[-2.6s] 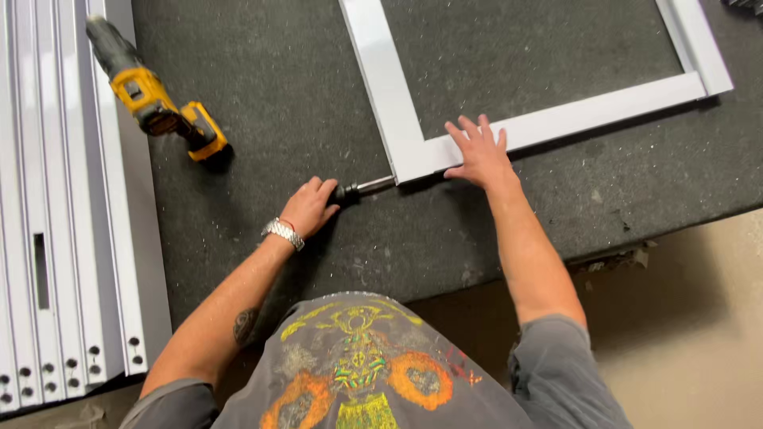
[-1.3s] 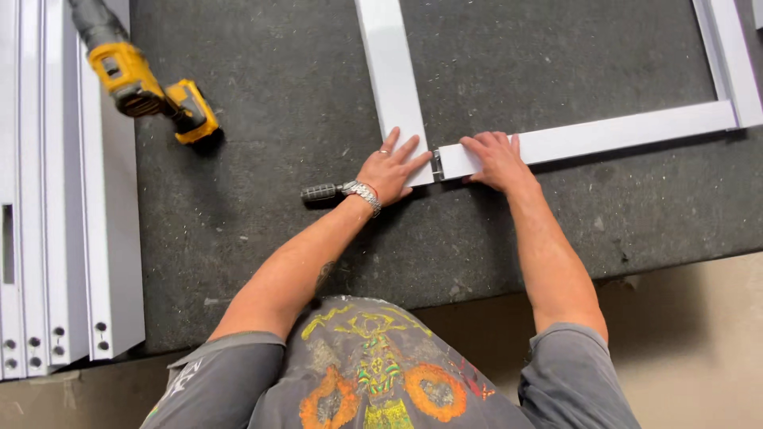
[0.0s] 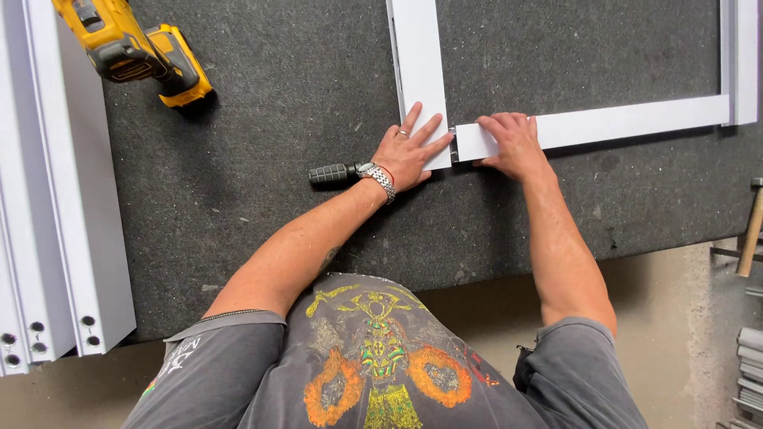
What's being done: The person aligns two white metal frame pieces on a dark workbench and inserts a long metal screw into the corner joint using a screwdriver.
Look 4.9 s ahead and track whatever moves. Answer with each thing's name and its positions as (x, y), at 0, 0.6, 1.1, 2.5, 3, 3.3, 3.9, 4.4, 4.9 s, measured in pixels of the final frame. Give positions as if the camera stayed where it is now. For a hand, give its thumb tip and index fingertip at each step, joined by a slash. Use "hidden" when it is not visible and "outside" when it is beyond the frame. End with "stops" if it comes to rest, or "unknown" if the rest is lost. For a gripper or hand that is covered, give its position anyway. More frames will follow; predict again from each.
black-handled screwdriver: (346, 173) (346, 173) (356, 173) (311, 193) stops
long white metal frame piece: (420, 74) (419, 73) (419, 73) (417, 58) (410, 51) stops
short white metal frame piece: (594, 125) (602, 129) (619, 134) (631, 140) (626, 139) (626, 138) (618, 140) stops
left hand: (427, 176)/(452, 137) (408, 180)/(414, 132) (338, 191)/(338, 172) (410, 179)/(437, 150) (388, 160)/(389, 150) (391, 170)/(392, 150) (385, 176)/(387, 155) (387, 174)/(390, 155) (393, 174)/(396, 156)
right hand: (482, 167)/(477, 120) (484, 171)/(476, 126) (471, 182)/(472, 123) (450, 164)/(452, 159) (438, 160)/(442, 159) stops

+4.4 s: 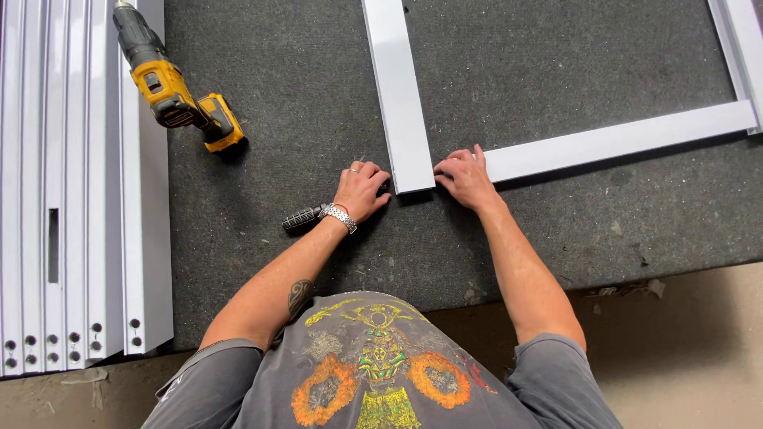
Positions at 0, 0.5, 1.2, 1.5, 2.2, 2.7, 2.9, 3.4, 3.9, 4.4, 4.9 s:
black-handled screwdriver: (312, 214) (312, 214) (333, 201) (340, 197) (343, 195) (344, 193) (346, 193) (345, 194) (348, 189) (353, 194) (351, 197)
left hand: (386, 196)/(386, 179) (390, 195)/(391, 179) (315, 217)/(312, 195) (328, 213)/(324, 190) (330, 210)/(332, 188) (334, 204)/(326, 186) (326, 181)/(325, 191) (329, 209)/(323, 186) (330, 190)/(325, 182) (330, 188)/(330, 198) (329, 195)/(330, 203)
right hand: (435, 178)/(436, 172) (433, 180)/(435, 174) (434, 179)/(433, 175) (434, 180)/(433, 175) (437, 180)/(434, 176) (436, 178)/(435, 177) (437, 180)/(437, 178) (438, 183)/(437, 177) (488, 191)/(477, 153) stops

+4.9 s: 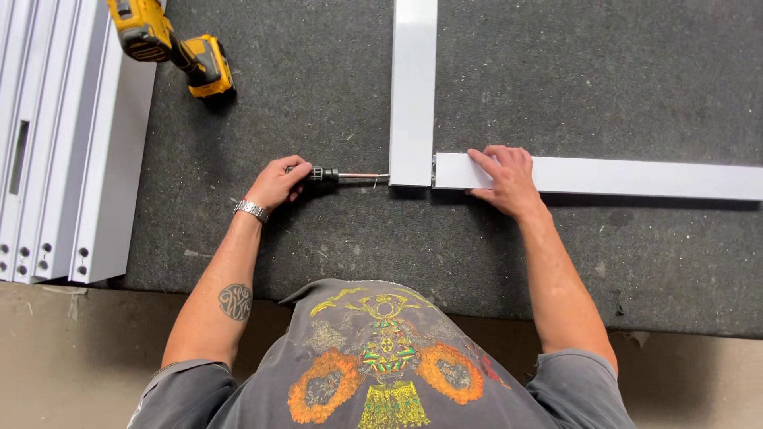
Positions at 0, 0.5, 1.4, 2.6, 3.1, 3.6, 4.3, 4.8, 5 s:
short white metal frame piece: (602, 176) (598, 175) (595, 173) (592, 177) (597, 177) (596, 178) (597, 178) (616, 191) (601, 201)
left hand: (310, 167)/(310, 176) (309, 167)/(310, 175) (308, 160)/(309, 176) (318, 179)/(323, 160) (324, 177)/(324, 160) (322, 183)/(320, 169) (329, 178)/(331, 171) (308, 185)/(308, 162) (309, 186)/(310, 168)
right hand: (475, 195)/(471, 152) (479, 192)/(474, 148) (473, 195)/(467, 150) (467, 197)/(458, 153) (465, 194)/(459, 152) (463, 194)/(458, 152) (463, 193)/(460, 151) (457, 202)/(481, 179) (448, 204)/(465, 173)

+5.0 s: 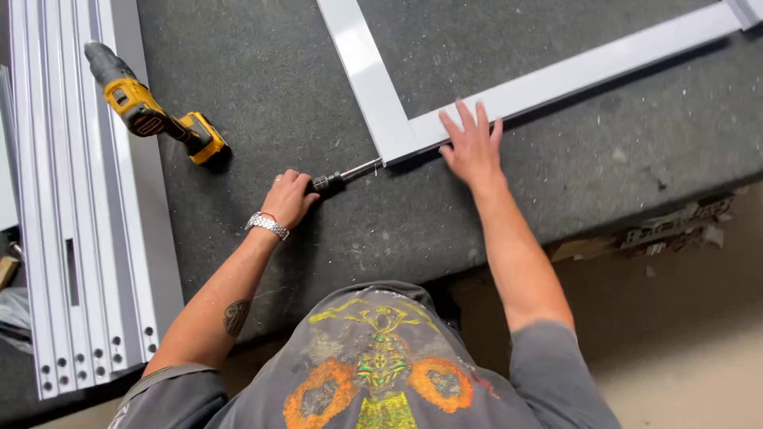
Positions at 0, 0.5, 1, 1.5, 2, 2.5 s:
short white metal frame piece: (572, 75) (571, 81) (568, 89) (553, 109) (544, 118) (537, 127)
left hand: (315, 198)/(309, 182) (319, 188)/(312, 168) (316, 184)/(314, 165) (316, 192)/(310, 174) (319, 196)/(313, 178) (314, 186)/(308, 170)
right hand: (441, 152)/(442, 116) (445, 142)/(439, 109) (442, 140)/(436, 109) (437, 143)/(437, 115) (432, 154)/(433, 121) (435, 164)/(433, 131)

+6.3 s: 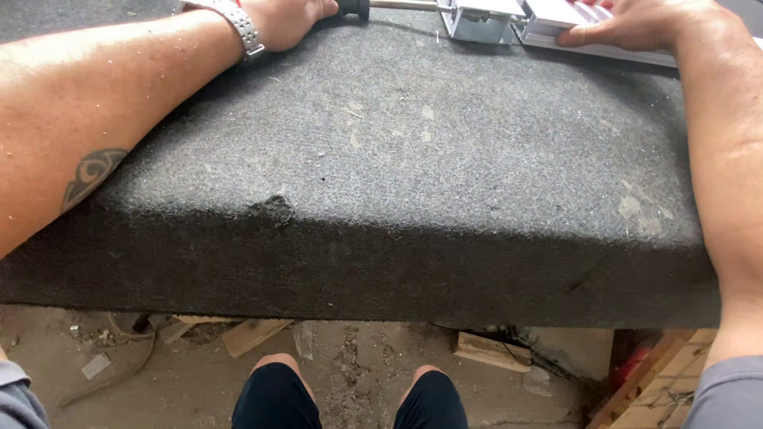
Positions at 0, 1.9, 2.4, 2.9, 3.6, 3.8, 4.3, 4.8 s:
long white metal frame piece: (479, 14) (479, 14) (479, 14) outside outside outside outside outside
short white metal frame piece: (620, 42) hidden hidden (695, 46) (711, 59) (723, 63) (743, 59) (732, 69)

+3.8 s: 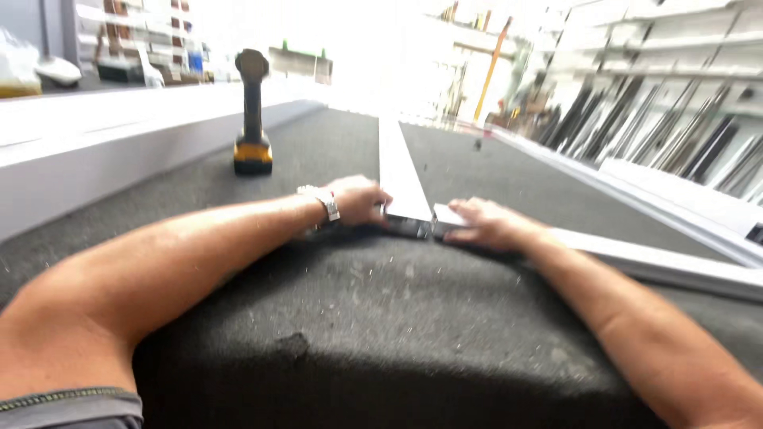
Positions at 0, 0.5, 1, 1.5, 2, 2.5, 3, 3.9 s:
long white metal frame piece: (397, 164) (395, 158) (391, 162) (390, 159) (396, 164) (400, 154) (416, 113) (404, 41)
short white metal frame piece: (608, 253) (618, 252) (610, 258) (602, 251) (618, 257) (605, 247) (649, 219) (648, 199)
left hand: (387, 227)/(380, 213) (396, 231)/(389, 219) (388, 232)/(384, 221) (388, 231)/(385, 220) (389, 235)/(394, 219) (390, 231)/(394, 217) (357, 227)/(383, 206) (407, 221)/(410, 225)

